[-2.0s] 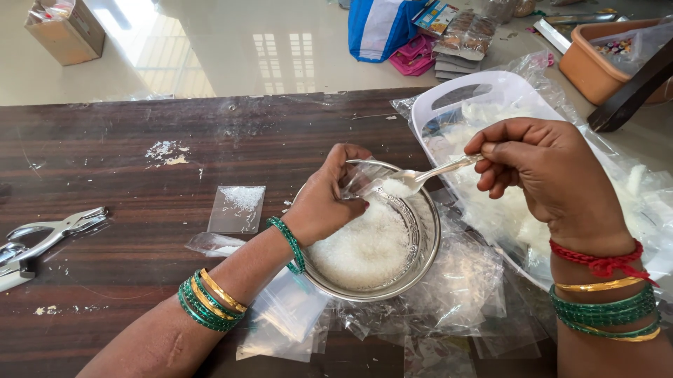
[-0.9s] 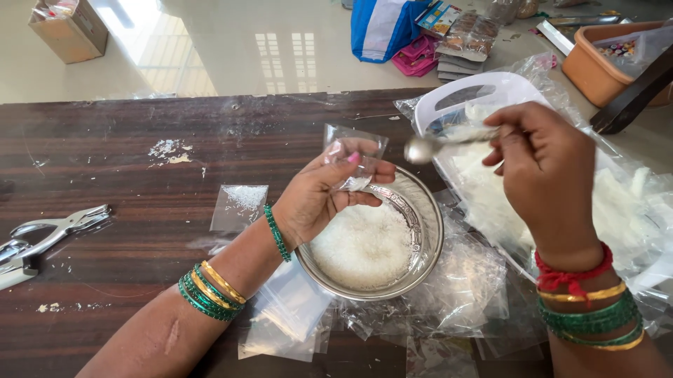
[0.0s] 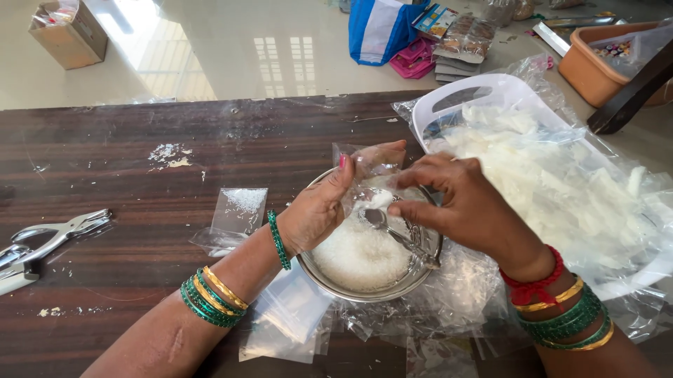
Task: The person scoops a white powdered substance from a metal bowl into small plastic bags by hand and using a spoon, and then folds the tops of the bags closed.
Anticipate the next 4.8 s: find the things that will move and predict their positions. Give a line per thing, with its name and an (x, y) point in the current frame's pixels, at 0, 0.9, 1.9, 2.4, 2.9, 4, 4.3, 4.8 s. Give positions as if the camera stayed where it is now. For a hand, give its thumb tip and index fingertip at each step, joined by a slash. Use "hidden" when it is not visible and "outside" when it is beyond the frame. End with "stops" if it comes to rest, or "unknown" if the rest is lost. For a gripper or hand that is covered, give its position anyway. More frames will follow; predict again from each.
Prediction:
small clear plastic bag: (368, 173) (386, 176) (250, 208) stops
small clear plastic bag: hidden hidden hidden hidden hidden (396, 184) (385, 206) (390, 212)
left hand: (343, 154)/(397, 147) (382, 184)/(381, 185) (215, 188)/(245, 195) (340, 282)/(371, 268) (413, 339)/(411, 325) (393, 202)/(389, 201) (384, 194)/(380, 196) (383, 219)/(385, 217)
right hand: (391, 205)/(397, 190) (405, 197)/(429, 202) (403, 186)/(414, 190) (396, 231)/(383, 237) (462, 165)/(448, 168) (415, 183)/(414, 187) (393, 219)/(398, 213) (399, 213)/(398, 199)

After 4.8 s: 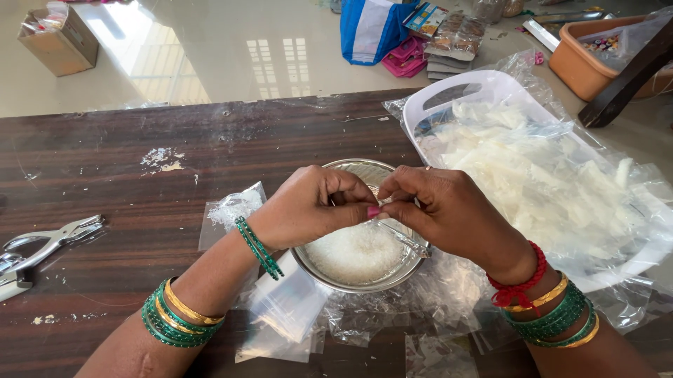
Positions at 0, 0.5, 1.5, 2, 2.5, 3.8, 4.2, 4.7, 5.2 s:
metal spoon: (399, 235) (399, 235) (399, 235) (399, 235) (399, 235) (396, 181) (387, 195) (402, 187) (431, 161)
small clear plastic bag: (377, 209) (369, 213) (370, 208) (368, 205) (367, 199) (347, 180) (349, 183) (346, 176) (358, 185)
left hand: (371, 216)/(373, 214) (362, 210)/(362, 212) (358, 201)/(352, 195) (368, 249)/(392, 175) (371, 228)/(389, 174) (358, 203)/(364, 148) (359, 204)/(365, 150) (356, 200)/(360, 151) (359, 213)/(366, 160)
right hand: (386, 210)/(384, 196) (385, 212)/(380, 203) (378, 230)/(375, 204) (387, 230)/(354, 210) (416, 226)/(381, 222) (393, 180)/(391, 175) (384, 194)/(384, 194) (411, 171)/(408, 172) (447, 141)/(442, 137)

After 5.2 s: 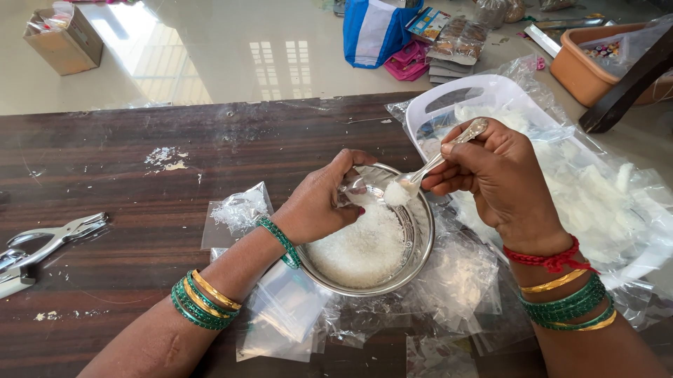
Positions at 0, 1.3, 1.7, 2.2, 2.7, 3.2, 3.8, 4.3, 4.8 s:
metal spoon: (434, 163) (374, 239) (375, 247) stops
small clear plastic bag: (363, 185) (337, 133) (374, 169) (347, 137) (257, 207) (259, 203) (262, 197) stops
small clear plastic bag: hidden hidden hidden hidden hidden hidden (459, 289) (390, 178) (392, 192)
left hand: (363, 214)/(370, 161) (306, 123)/(334, 123) (349, 157)/(381, 157) (331, 145)/(328, 135) (230, 185)/(267, 186) (320, 195)/(349, 189) (423, 320)/(425, 307) (375, 185)/(369, 193) (384, 199)/(385, 198)
right hand: (451, 143)/(446, 139) (390, 235)/(375, 230) (383, 200)/(385, 180) (402, 177)/(398, 170) (436, 196)/(446, 198) (441, 167)/(451, 170) (441, 151)/(451, 158) (422, 189)/(409, 180) (407, 201)/(407, 205)

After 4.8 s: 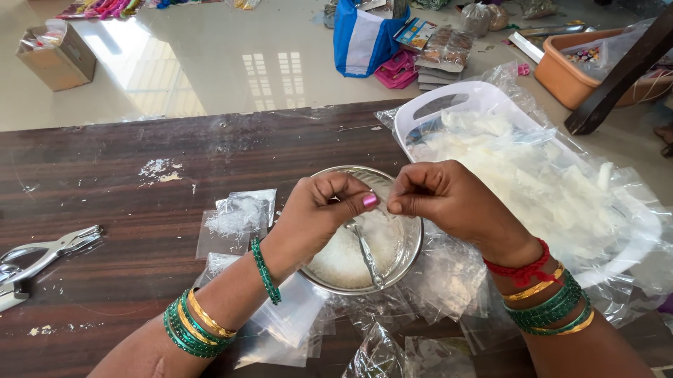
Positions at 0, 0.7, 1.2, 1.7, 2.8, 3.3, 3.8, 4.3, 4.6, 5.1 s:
metal spoon: (364, 249) (364, 249) (364, 249) (364, 249) (365, 254) (375, 208) (382, 203) (380, 212) (389, 203) (401, 185)
small clear plastic bag: (379, 196) (361, 214) (360, 207) (355, 186) (330, 183) (328, 181) (325, 178) (324, 176) (323, 172) (343, 188)
left hand: (371, 203)/(372, 203) (358, 191)/(353, 194) (364, 192)/(349, 192) (361, 233)/(371, 151) (351, 210)/(359, 153) (347, 207)/(354, 156) (345, 201)/(349, 153) (347, 197)/(348, 154) (343, 193)/(342, 152) (346, 207)/(346, 161)
right hand: (393, 205)/(393, 209) (377, 217)/(381, 202) (372, 240)/(363, 209) (388, 215)/(347, 187) (372, 259)/(369, 257) (383, 217)/(373, 212) (387, 210)/(387, 207) (386, 203)/(381, 208) (403, 189)/(394, 191) (438, 162)/(425, 165)

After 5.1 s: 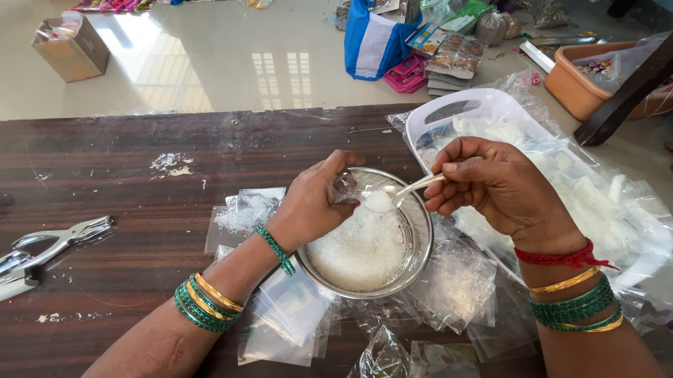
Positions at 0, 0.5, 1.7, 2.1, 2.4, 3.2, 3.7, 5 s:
metal spoon: (413, 187) (412, 182) (382, 252) stops
small clear plastic bag: (355, 187) (366, 195) (370, 182) (385, 172) (381, 175) (274, 178) stops
small clear plastic bag: (383, 354) (383, 354) (383, 354) (383, 354) (383, 354) (383, 354) (403, 375) (385, 218)
left hand: (357, 206)/(359, 161) (371, 229)/(378, 175) (339, 155)/(379, 156) (376, 191)/(373, 182) (375, 190)/(351, 188) (255, 140)/(272, 123) (407, 355)/(430, 348) (377, 217)/(381, 202)
right hand: (452, 165)/(438, 167) (433, 168)/(423, 172) (375, 221)/(391, 201) (394, 195)/(400, 201) (403, 195)/(410, 203) (438, 164)/(446, 169) (431, 166)/(439, 171) (402, 230)/(399, 218)

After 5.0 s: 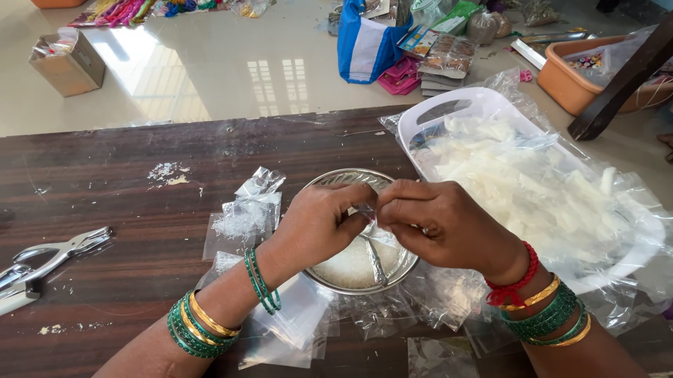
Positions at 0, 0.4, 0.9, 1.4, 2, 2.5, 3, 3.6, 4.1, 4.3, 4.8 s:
small clear plastic bag: (372, 220) (371, 216) (373, 210) (368, 203) (363, 209) (368, 210) (359, 211) (367, 232) (359, 210) (364, 214) (344, 194)
left hand: (366, 219)/(369, 205) (360, 217)/(361, 207) (375, 212)/(367, 200) (359, 209)/(354, 207) (352, 205)/(346, 202) (370, 247)/(388, 178) (369, 231)/(380, 182) (376, 252)/(388, 189) (370, 235)/(385, 184) (374, 241)/(387, 186) (358, 221)/(370, 179)
right hand: (389, 231)/(385, 220) (387, 229)/(384, 216) (397, 215)/(393, 208) (380, 226)/(376, 216) (374, 236)/(376, 226) (383, 239)/(360, 222) (390, 233)/(375, 224) (373, 225)/(372, 205) (411, 200)/(402, 198) (391, 239)/(385, 243) (383, 264)/(365, 261)

